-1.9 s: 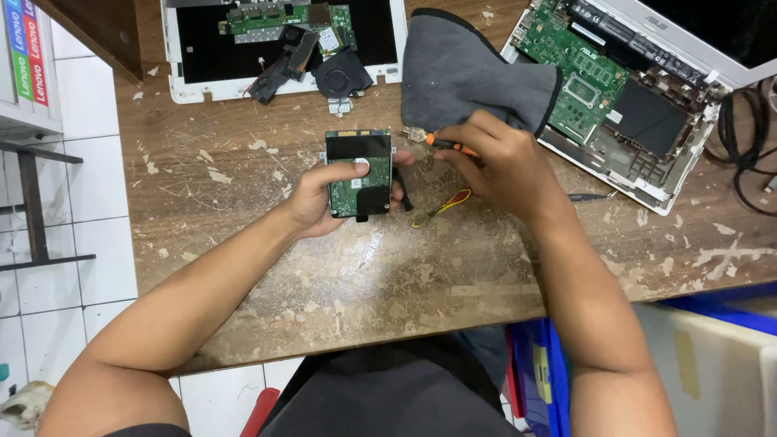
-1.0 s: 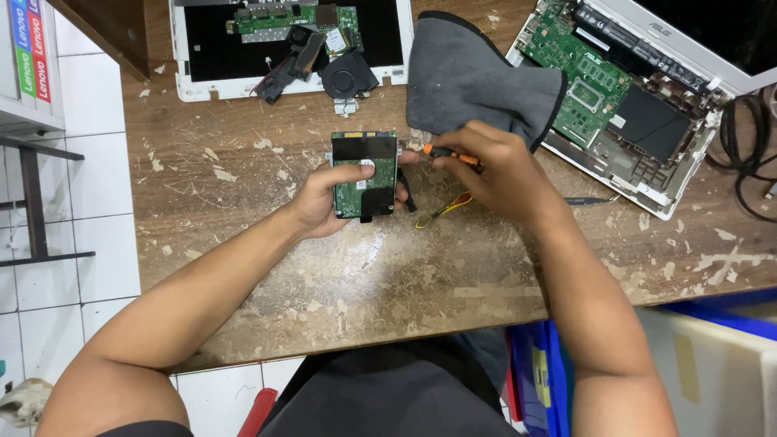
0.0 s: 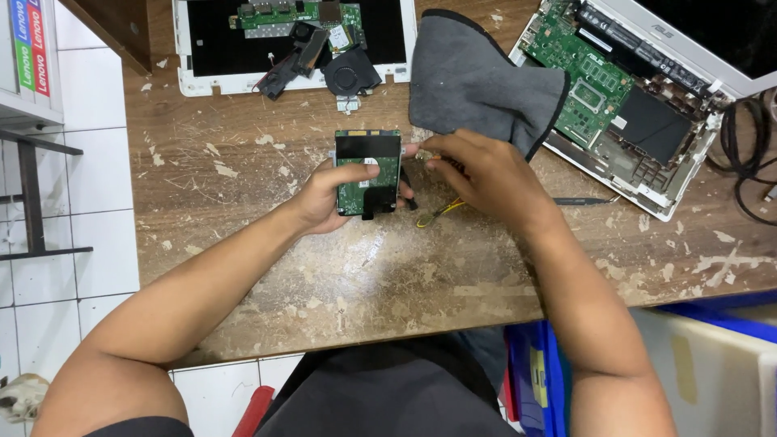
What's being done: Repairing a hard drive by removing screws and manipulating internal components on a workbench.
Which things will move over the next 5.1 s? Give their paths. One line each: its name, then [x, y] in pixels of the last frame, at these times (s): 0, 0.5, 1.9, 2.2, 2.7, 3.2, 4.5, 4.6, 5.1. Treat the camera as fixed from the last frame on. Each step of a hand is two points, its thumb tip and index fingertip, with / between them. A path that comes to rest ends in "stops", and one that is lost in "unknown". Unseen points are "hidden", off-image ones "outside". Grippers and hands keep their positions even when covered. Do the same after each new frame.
hard drive with green circuit board: [368, 172] [366, 170] [353, 160] [355, 160] [354, 160] [354, 160] [355, 166] [356, 167] [359, 172]
orange and black screwdriver: [447, 160] hidden hidden hidden hidden hidden [448, 143] stops
gray cloth: [481, 81] [481, 81] [481, 81] [481, 81] [505, 83] [491, 100] stops
small black brush: [408, 192] [408, 192] [408, 192] [408, 192] [408, 192] [408, 192] [432, 207] [438, 200] [428, 180]
thin silver metal bracket: [401, 176] [399, 174] [387, 157] [389, 157] [390, 157] [388, 156] [390, 163] [391, 164] [393, 174]
left hand: [379, 175]/[407, 149] [375, 170]/[403, 148] [357, 155]/[395, 129] [359, 156]/[398, 129] [360, 155]/[399, 129] [361, 156]/[397, 126] [366, 166]/[396, 141] [366, 166]/[394, 141] [370, 169]/[386, 151]
right hand: [430, 165]/[422, 148] [430, 162]/[424, 162] [448, 146]/[426, 130] [431, 152]/[409, 127] [451, 139]/[429, 113] [443, 137]/[437, 122] [435, 214]/[431, 207] [441, 211]/[435, 203] [398, 210]/[401, 200]

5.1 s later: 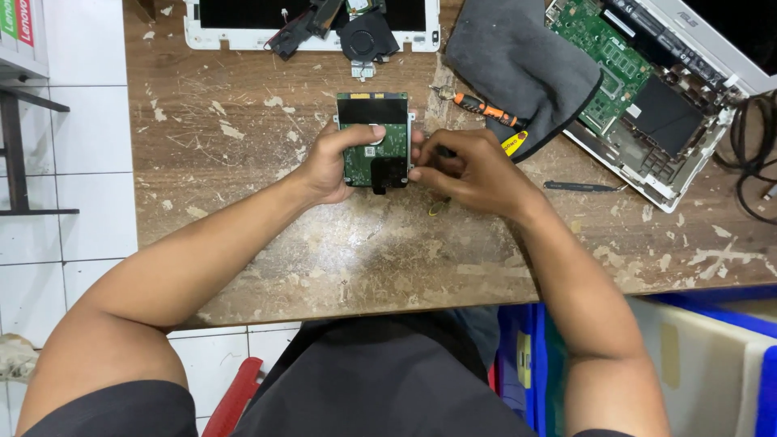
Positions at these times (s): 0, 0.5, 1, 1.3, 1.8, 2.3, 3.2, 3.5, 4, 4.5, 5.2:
small black brush: [446, 152] [450, 157] [447, 175] [444, 156] [454, 132] [455, 118] [424, 172] [423, 190] [422, 186] [425, 164] [419, 189]
thin silver metal bracket: [410, 143] [427, 139] [408, 171] [409, 180] stops
left hand: [386, 137]/[403, 120] [378, 133]/[386, 115] [380, 121]/[377, 125] [384, 119]/[377, 128] [396, 123]/[394, 126] [399, 120]/[396, 124] [387, 109]/[388, 117] [384, 107]/[376, 118] stops
right hand: [412, 181]/[415, 171] [422, 178]/[424, 177] [436, 178]/[428, 180] [445, 155]/[421, 154] [450, 137]/[440, 121] [450, 118]/[440, 102] [412, 176]/[400, 172] [411, 196]/[405, 187] [414, 196]/[405, 183] [410, 165]/[407, 156] [409, 195]/[400, 185]

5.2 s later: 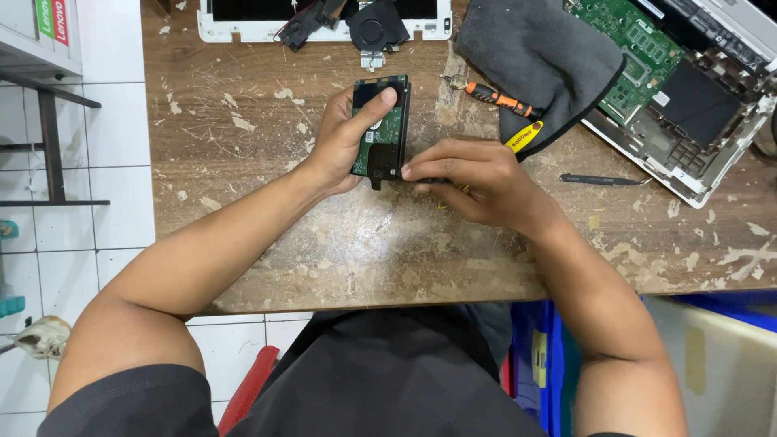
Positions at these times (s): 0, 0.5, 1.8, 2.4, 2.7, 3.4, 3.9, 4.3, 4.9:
hard drive with green circuit board: [380, 129] [382, 130] [378, 135] [381, 144] [380, 142] [377, 147] [377, 140] [377, 138] [372, 130]
small black brush: [426, 181] [423, 183] [459, 129] [431, 145] [428, 142] [440, 135] [410, 157] [405, 165] [407, 163]
left hand: [391, 97]/[380, 109] [393, 98]/[385, 107] [389, 90]/[394, 118] [400, 101]/[405, 123] [396, 100]/[397, 123] [392, 103]/[406, 133] [391, 98]/[394, 132] [390, 96]/[395, 128] [382, 88]/[393, 121]
right hand: [416, 187]/[408, 177] [416, 192]/[406, 180] [444, 132]/[445, 121] [428, 148]/[409, 117] [423, 157]/[393, 138] [432, 137]/[426, 104] [417, 167]/[376, 160] [409, 173]/[371, 175] [418, 165]/[373, 172]

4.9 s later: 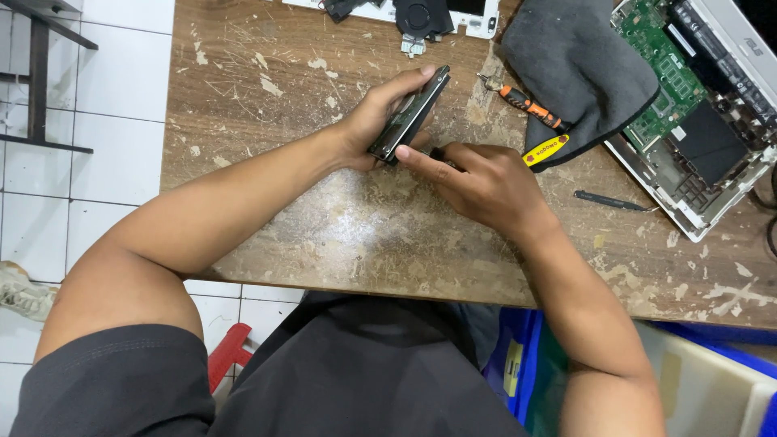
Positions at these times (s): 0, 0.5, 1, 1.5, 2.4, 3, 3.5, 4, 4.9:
hard drive with green circuit board: [409, 115] [412, 119] [416, 121] [422, 126] [424, 128] [424, 126] [426, 127] [435, 137] [431, 125]
small black brush: [438, 154] [438, 154] [439, 154] [471, 151] [437, 188] [437, 182] [439, 181] [461, 145] [462, 147]
left hand: [429, 74]/[430, 110] [434, 75]/[427, 111] [438, 78]/[438, 107] [443, 81]/[435, 113] [446, 84]/[443, 106] [444, 83]/[438, 108] [445, 84]/[441, 106] [457, 101]/[460, 99] [446, 88]/[440, 96]
right hand: [447, 158]/[406, 157] [445, 161]/[404, 157] [451, 158]/[406, 158] [463, 158]/[491, 145] [430, 192]/[447, 188] [430, 187]/[447, 189] [433, 185]/[451, 184] [461, 144]/[471, 142] [460, 158]/[468, 162]

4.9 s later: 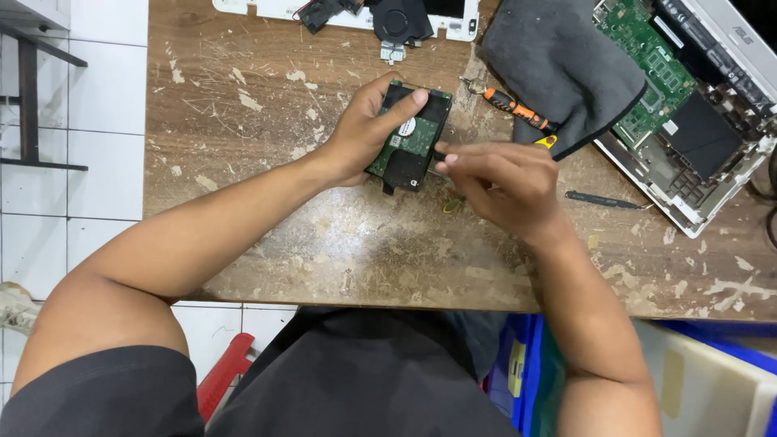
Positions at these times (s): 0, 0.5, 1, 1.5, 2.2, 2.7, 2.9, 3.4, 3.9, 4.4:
hard drive with green circuit board: [409, 136] [409, 130] [409, 140] [408, 146] [368, 122] [362, 117] stops
small black brush: [442, 157] [420, 196] [458, 136] [487, 102] [469, 155] [476, 173] [476, 172] [481, 143] [473, 138] [455, 143]
thin silver metal bracket: [431, 172] [431, 172] [431, 172] [431, 172] [431, 172] [427, 167] [426, 168] [441, 159] stops
left hand: [423, 97]/[419, 104] [419, 87]/[415, 101] [427, 96]/[421, 113] [439, 129]/[427, 120] [396, 92]/[379, 73] [424, 150]/[410, 119] [421, 170]/[407, 159] [427, 163]/[408, 156] [432, 163]/[426, 158] [431, 166]/[424, 162]
right hand: [441, 168]/[449, 172] [426, 209]/[428, 201] [461, 137]/[461, 145] [487, 107]/[500, 106] [465, 153]/[463, 150] [457, 169]/[458, 167] [457, 171]/[457, 166] [475, 150]/[466, 135] [470, 144]/[473, 129] [467, 140]/[474, 149]

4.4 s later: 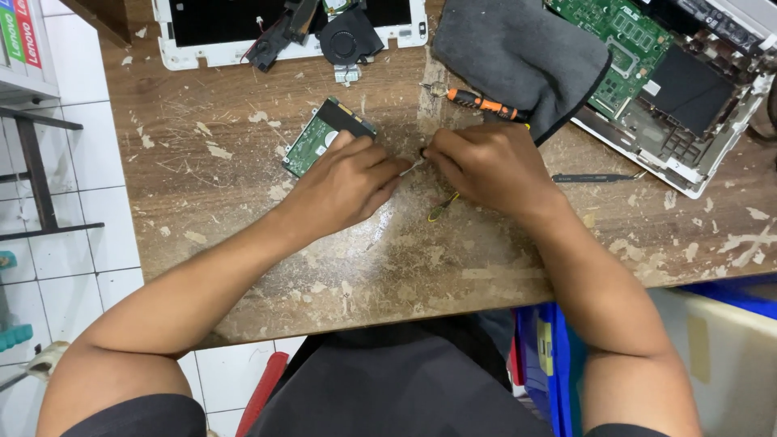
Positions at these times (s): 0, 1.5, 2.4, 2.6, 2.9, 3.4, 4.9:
small black brush: [425, 153] [422, 164] [424, 162] [420, 158] [414, 168] [416, 174] [429, 189]
thin silver metal bracket: [410, 169] [400, 186] [404, 185] [404, 186] [401, 192] [399, 196] [406, 187]
left hand: [404, 182]/[398, 178] [400, 226]/[406, 176] [402, 236]/[409, 152] [402, 233]/[406, 147] [401, 232]/[403, 159] [403, 234]/[403, 161] [414, 224]/[407, 149]
right hand: [436, 148]/[444, 156] [428, 167]/[432, 158] [427, 164]/[432, 157] [426, 163]/[430, 158] [416, 175]/[420, 169] [410, 181]/[414, 170] [416, 203]/[414, 196]

